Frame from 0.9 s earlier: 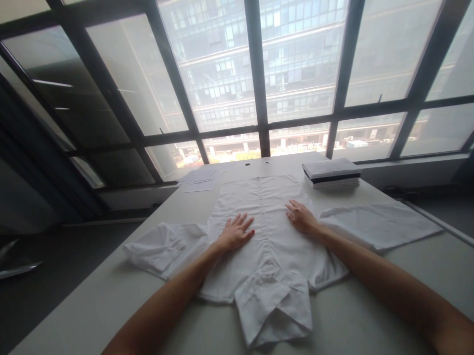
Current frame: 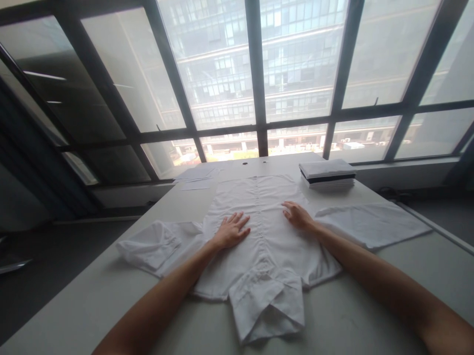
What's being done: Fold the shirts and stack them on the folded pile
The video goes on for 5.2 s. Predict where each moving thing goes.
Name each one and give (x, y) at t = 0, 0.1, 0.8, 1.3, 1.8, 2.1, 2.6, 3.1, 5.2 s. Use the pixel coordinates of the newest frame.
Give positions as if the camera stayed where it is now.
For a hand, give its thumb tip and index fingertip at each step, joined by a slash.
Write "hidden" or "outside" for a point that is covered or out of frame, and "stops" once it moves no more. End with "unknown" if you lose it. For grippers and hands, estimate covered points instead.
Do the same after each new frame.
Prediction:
left hand: (250, 229)/(250, 218) (250, 229)/(250, 218) (248, 227)/(249, 217) (250, 222)/(252, 215) (248, 223)/(253, 219) (250, 225)/(255, 221) (286, 221)/(287, 217) (284, 221)/(283, 215) (221, 176)/(220, 172)
right hand: (285, 211)/(281, 205) (286, 208)/(282, 204) (393, 217)/(393, 217) (392, 210)/(389, 210) (347, 207)/(340, 207) (352, 215)/(352, 218) (340, 208)/(337, 200) (343, 209)/(337, 208) (310, 204)/(307, 206)

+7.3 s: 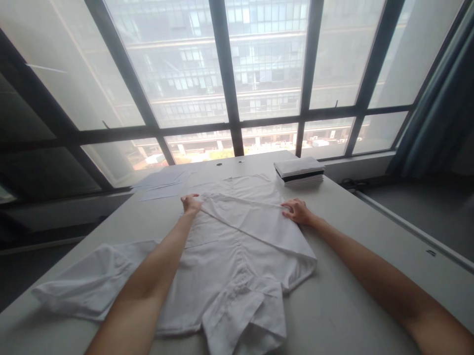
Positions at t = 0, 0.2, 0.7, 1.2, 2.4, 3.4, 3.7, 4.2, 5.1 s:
left hand: (201, 200)/(198, 195) (219, 198)/(219, 192) (246, 212)/(246, 204) (250, 218)/(251, 208) (251, 218)/(251, 207) (252, 216)/(257, 207) (264, 232)/(274, 220) (264, 232)/(270, 221) (263, 232)/(270, 221)
right hand: (284, 213)/(281, 207) (283, 209)/(279, 202) (282, 248)/(276, 232) (295, 214)/(291, 205) (285, 218)/(278, 207) (302, 204)/(297, 194) (291, 223)/(283, 212) (297, 265)/(279, 241) (300, 231)/(289, 220)

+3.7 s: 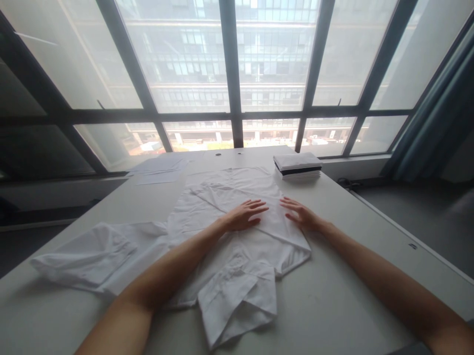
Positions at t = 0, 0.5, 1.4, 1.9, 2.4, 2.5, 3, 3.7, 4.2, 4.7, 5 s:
left hand: (260, 220)/(270, 210) (260, 221)/(266, 211) (259, 220)/(266, 211) (259, 220)/(266, 212) (245, 207)/(249, 198) (233, 200)/(235, 193) (221, 192)/(221, 186) (223, 197)/(219, 190) (213, 192)/(210, 186) (208, 195)/(205, 190) (207, 194)/(207, 190)
right hand: (286, 214)/(279, 203) (289, 251)/(273, 229) (294, 221)/(284, 211) (296, 212)/(290, 203) (289, 224)/(282, 212) stops

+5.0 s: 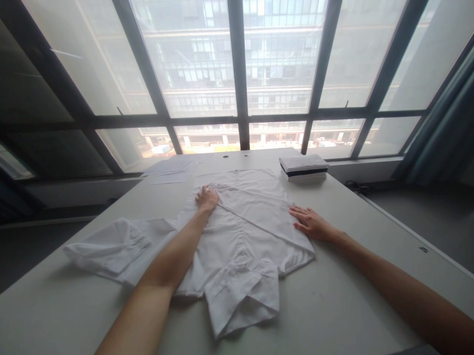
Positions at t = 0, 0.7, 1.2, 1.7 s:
left hand: (215, 194)/(215, 189) (217, 190)/(217, 183) (225, 194)/(221, 190) (224, 193)/(222, 190)
right hand: (294, 224)/(287, 213) (294, 224)/(287, 213) (294, 224)/(287, 213) (292, 213)/(285, 206)

